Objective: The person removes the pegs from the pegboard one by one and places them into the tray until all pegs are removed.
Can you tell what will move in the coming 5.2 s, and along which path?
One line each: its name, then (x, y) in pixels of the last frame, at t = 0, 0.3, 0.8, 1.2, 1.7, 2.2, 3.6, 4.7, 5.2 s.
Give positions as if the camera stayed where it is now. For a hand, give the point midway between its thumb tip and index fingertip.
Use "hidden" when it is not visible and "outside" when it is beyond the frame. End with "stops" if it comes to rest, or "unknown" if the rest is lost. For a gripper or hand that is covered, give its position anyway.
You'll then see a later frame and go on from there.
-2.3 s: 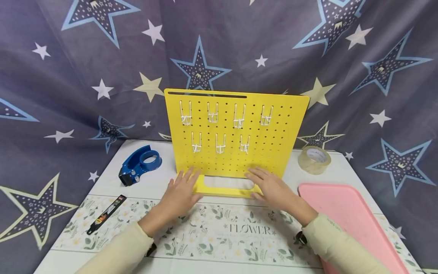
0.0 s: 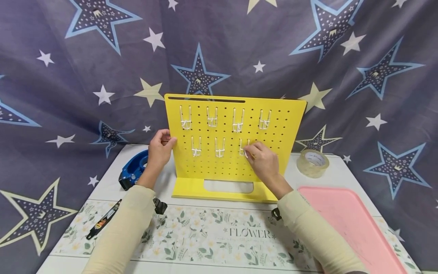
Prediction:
white wire peg hook: (244, 148) (250, 150) (273, 162) (293, 176) (309, 195) stops
right hand: (240, 149) (246, 151) (270, 163) (290, 176) (305, 192) (304, 195) (281, 162) (218, 151) (216, 151)

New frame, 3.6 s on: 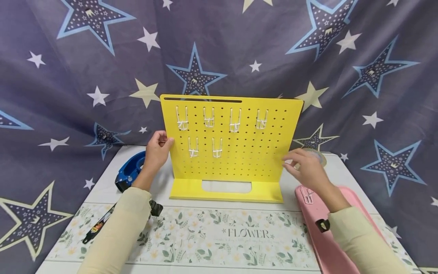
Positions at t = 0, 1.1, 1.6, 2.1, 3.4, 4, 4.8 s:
white wire peg hook: (217, 148) (217, 148) (216, 148) (217, 148) (247, 154) (285, 161) (321, 181)
right hand: (279, 162) (216, 152) (213, 151) (212, 151) (242, 157) (280, 164) (318, 181)

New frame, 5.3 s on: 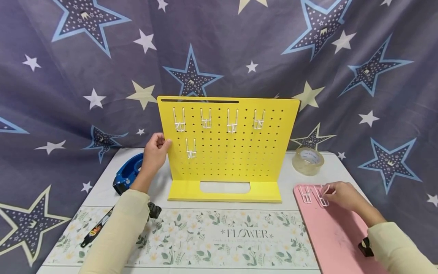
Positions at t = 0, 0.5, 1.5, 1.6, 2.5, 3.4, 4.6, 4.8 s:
right hand: (316, 196) (316, 197) (322, 178) (317, 175) (246, 158) (190, 153) (186, 152) (185, 152)

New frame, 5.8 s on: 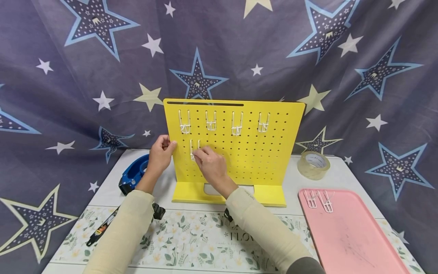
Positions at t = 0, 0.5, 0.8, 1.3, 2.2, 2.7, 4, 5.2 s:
white wire peg hook: (194, 151) (193, 150) (196, 150) (222, 154) (301, 166) (336, 174) (339, 202) (339, 200)
right hand: (190, 154) (189, 153) (191, 152) (217, 157) (298, 168) (332, 176) (335, 202) (318, 154)

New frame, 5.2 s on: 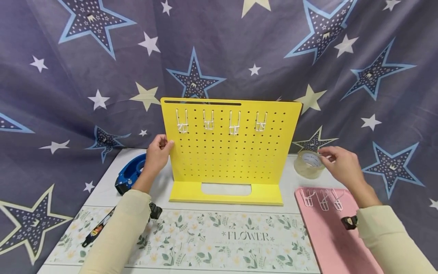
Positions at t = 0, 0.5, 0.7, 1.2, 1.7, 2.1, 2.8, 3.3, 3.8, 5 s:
white wire peg hook: (261, 123) (261, 123) (261, 123) (261, 123) (261, 122) (263, 122) (308, 135) (340, 159) (348, 192) (347, 198)
right hand: (315, 154) (284, 132) (273, 128) (258, 124) (256, 123) (258, 123) (303, 136) (335, 160) (343, 191) (348, 190)

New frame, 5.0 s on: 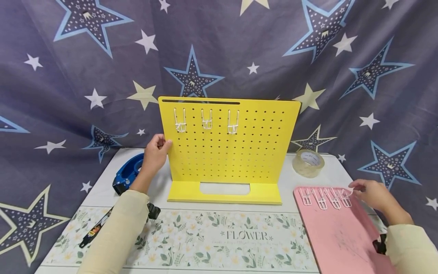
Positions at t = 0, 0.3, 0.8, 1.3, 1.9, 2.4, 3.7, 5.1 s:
white wire peg hook: (233, 123) (233, 123) (233, 123) (233, 123) (233, 123) (233, 123) (254, 133) (313, 215)
right hand: (346, 190) (343, 175) (308, 158) (273, 146) (239, 128) (228, 126) (249, 137) (308, 215)

